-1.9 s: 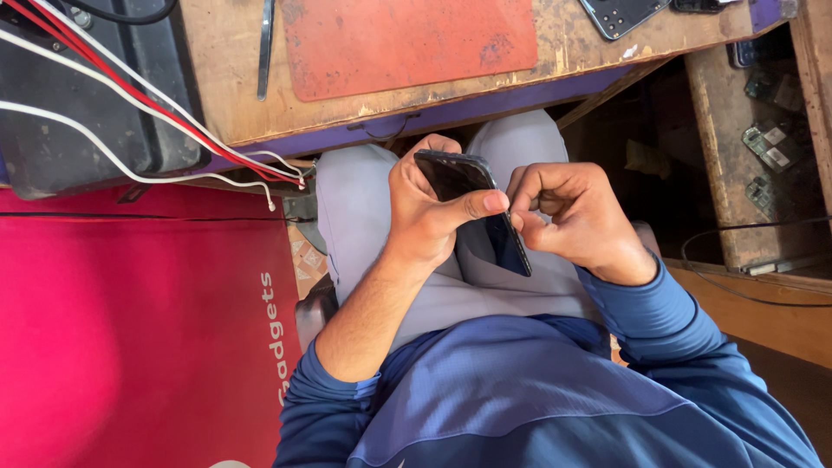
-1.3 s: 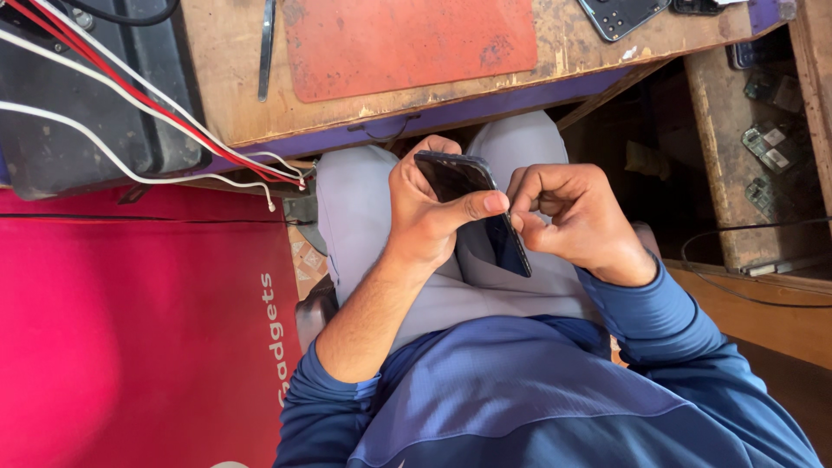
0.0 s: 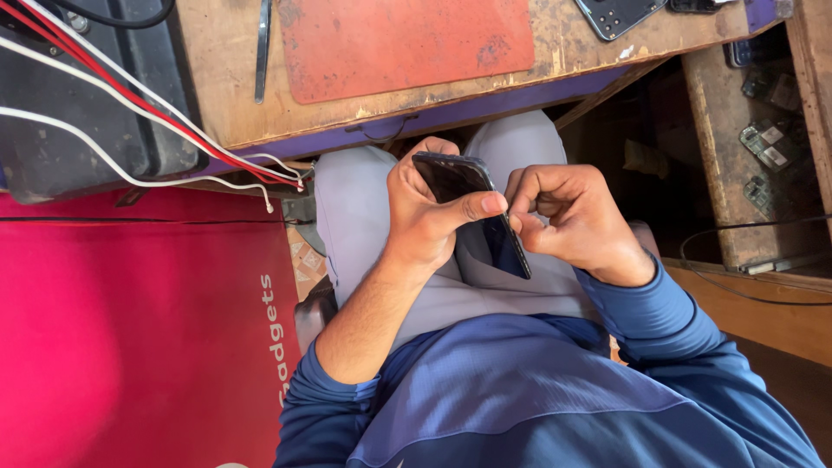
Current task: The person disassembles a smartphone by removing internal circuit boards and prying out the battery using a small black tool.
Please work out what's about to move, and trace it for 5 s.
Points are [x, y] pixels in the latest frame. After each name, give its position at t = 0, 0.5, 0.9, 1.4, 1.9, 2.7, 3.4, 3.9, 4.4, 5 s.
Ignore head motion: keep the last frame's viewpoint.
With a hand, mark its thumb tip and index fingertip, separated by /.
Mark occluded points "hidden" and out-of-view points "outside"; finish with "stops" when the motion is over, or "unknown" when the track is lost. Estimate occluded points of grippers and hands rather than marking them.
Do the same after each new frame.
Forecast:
opened smartphone: [477, 209] [476, 210] [476, 209] [475, 208] [475, 209] [475, 209] [482, 213] [445, 205] [456, 157] [453, 175]
white phone battery with yellow edges: hidden hidden hidden hidden hidden hidden hidden [465, 224] [469, 181] [471, 196]
left hand: [496, 202]/[457, 166] [497, 200]/[458, 164] [498, 198]/[460, 164] [496, 198]/[458, 164] [497, 199]/[459, 165] [497, 197]/[459, 164] [493, 204]/[459, 168] [390, 219]/[425, 119] [438, 143]/[455, 99] [449, 147]/[461, 130]
right hand: [515, 225]/[519, 227] [514, 224]/[520, 225] [514, 222]/[520, 225] [515, 221]/[519, 226] [517, 222]/[520, 225] [517, 222]/[519, 225] [517, 220]/[519, 222] [474, 291]/[475, 186] [480, 218]/[517, 156] [497, 178]/[507, 179]

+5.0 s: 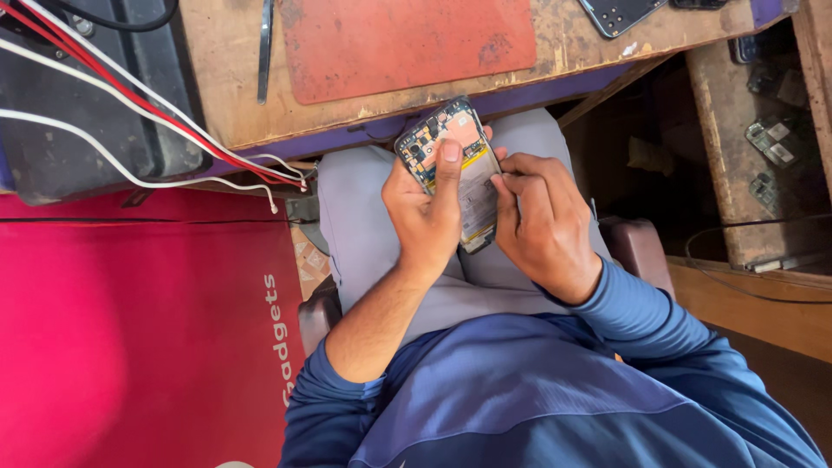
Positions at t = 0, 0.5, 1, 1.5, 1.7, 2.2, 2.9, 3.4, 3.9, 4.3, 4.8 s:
opened smartphone: [455, 174] [457, 175] [453, 173] [454, 173] [450, 173] [384, 162] [387, 185] [405, 177] [419, 174] stops
black tweezers: [265, 49] [265, 49] [265, 49] [265, 49] [265, 49] [265, 49] [278, 56] [419, 123] [630, 222] [586, 263] [570, 267]
white phone battery with yellow edges: [473, 195] [475, 195] [467, 195] [464, 194] [458, 191] [386, 185] [393, 212] [414, 201] [428, 201] [435, 206] [437, 204]
left hand: [452, 146]/[463, 129] [452, 149]/[462, 129] [436, 134]/[452, 118] [436, 134]/[449, 116] [436, 162]/[439, 110] [356, 157]/[380, 99] [349, 180]/[368, 108] [417, 177]/[378, 115] [467, 173]/[402, 115] [471, 173]/[424, 128] [472, 170]/[425, 125]
right hand: [499, 176]/[509, 178] [499, 176]/[508, 178] [504, 168]/[511, 166] [500, 177]/[495, 163] [544, 106]/[543, 99] [379, 67]/[354, 24] [325, 76]/[300, 45] [609, 45]/[607, 32] [560, 230]/[582, 205] [514, 248]/[557, 242] [506, 242]/[543, 241]

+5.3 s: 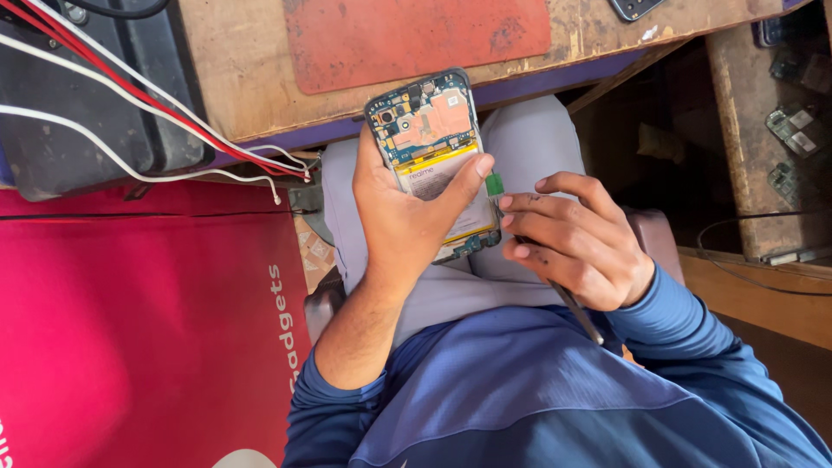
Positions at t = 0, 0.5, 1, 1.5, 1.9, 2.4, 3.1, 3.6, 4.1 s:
opened smartphone: [433, 166] [440, 167] [439, 161] [420, 135] [424, 133] [431, 138] [436, 140] stops
black tweezers: [556, 283] [593, 248] [652, 219] [628, 177] [596, 160] [600, 194] [563, 236] [543, 257] [570, 278]
white phone battery with yellow edges: [446, 195] [450, 194] [448, 187] [443, 162] [442, 156] [448, 161] [455, 168] [456, 161] [459, 159]
left hand: [484, 160]/[435, 114] [486, 160]/[439, 115] [470, 149]/[434, 109] [432, 136]/[385, 97] [425, 129]/[391, 84] [434, 135]/[408, 95] [446, 141]/[421, 101] [440, 142]/[424, 99] [429, 134]/[425, 96]
right hand: [500, 243]/[528, 245] [520, 214]/[539, 220] [586, 222]/[620, 205] [576, 202]/[592, 161] [585, 175]/[586, 149] [544, 205]/[562, 183] [520, 220]/[525, 214] [512, 236]/[502, 223] [508, 235]/[532, 233]

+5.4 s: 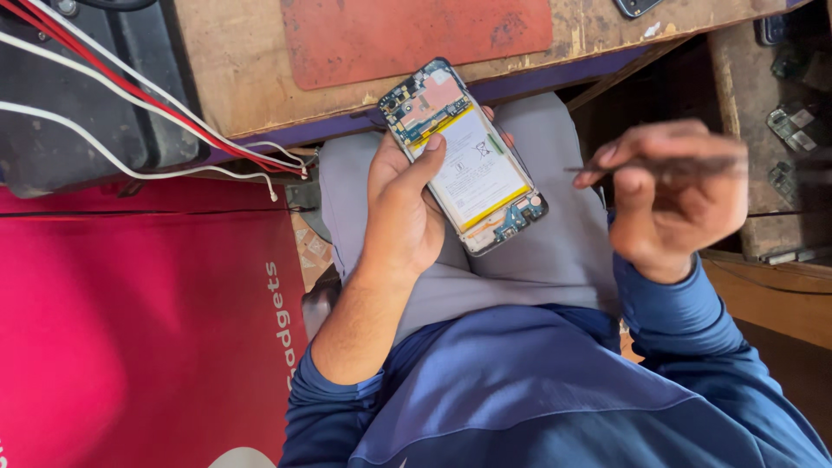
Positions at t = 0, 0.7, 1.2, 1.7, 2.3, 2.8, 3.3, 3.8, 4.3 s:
opened smartphone: [463, 156] [446, 155] [425, 148] [414, 144] [446, 85] [413, 30] [414, 34] [418, 30] [409, 22]
black tweezers: [660, 166] hidden hidden hidden outside stops
white phone battery with yellow edges: [472, 170] [461, 182] [450, 177] [441, 174] [465, 82] [425, 26] [432, 33] [439, 28] [445, 26]
left hand: [441, 138]/[449, 102] [462, 138]/[444, 107] [453, 128]/[422, 106] [449, 120]/[418, 106] [390, 75]/[403, 69] outside/[377, 17] outside/[377, 29] outside/[380, 26] outside/[371, 15]

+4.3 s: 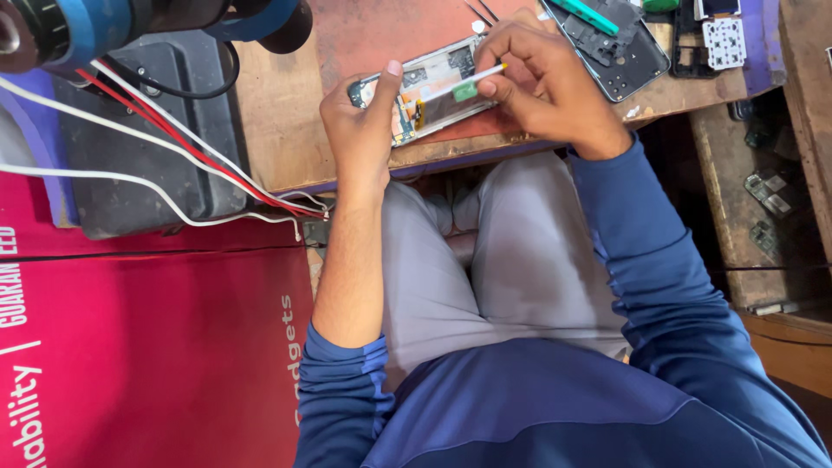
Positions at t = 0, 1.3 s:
white phone battery with yellow edges: [458, 99] [481, 146]
left hand: [395, 67]/[393, 85] [375, 69]/[380, 80]
right hand: [479, 90]/[492, 77] [515, 153]/[533, 150]

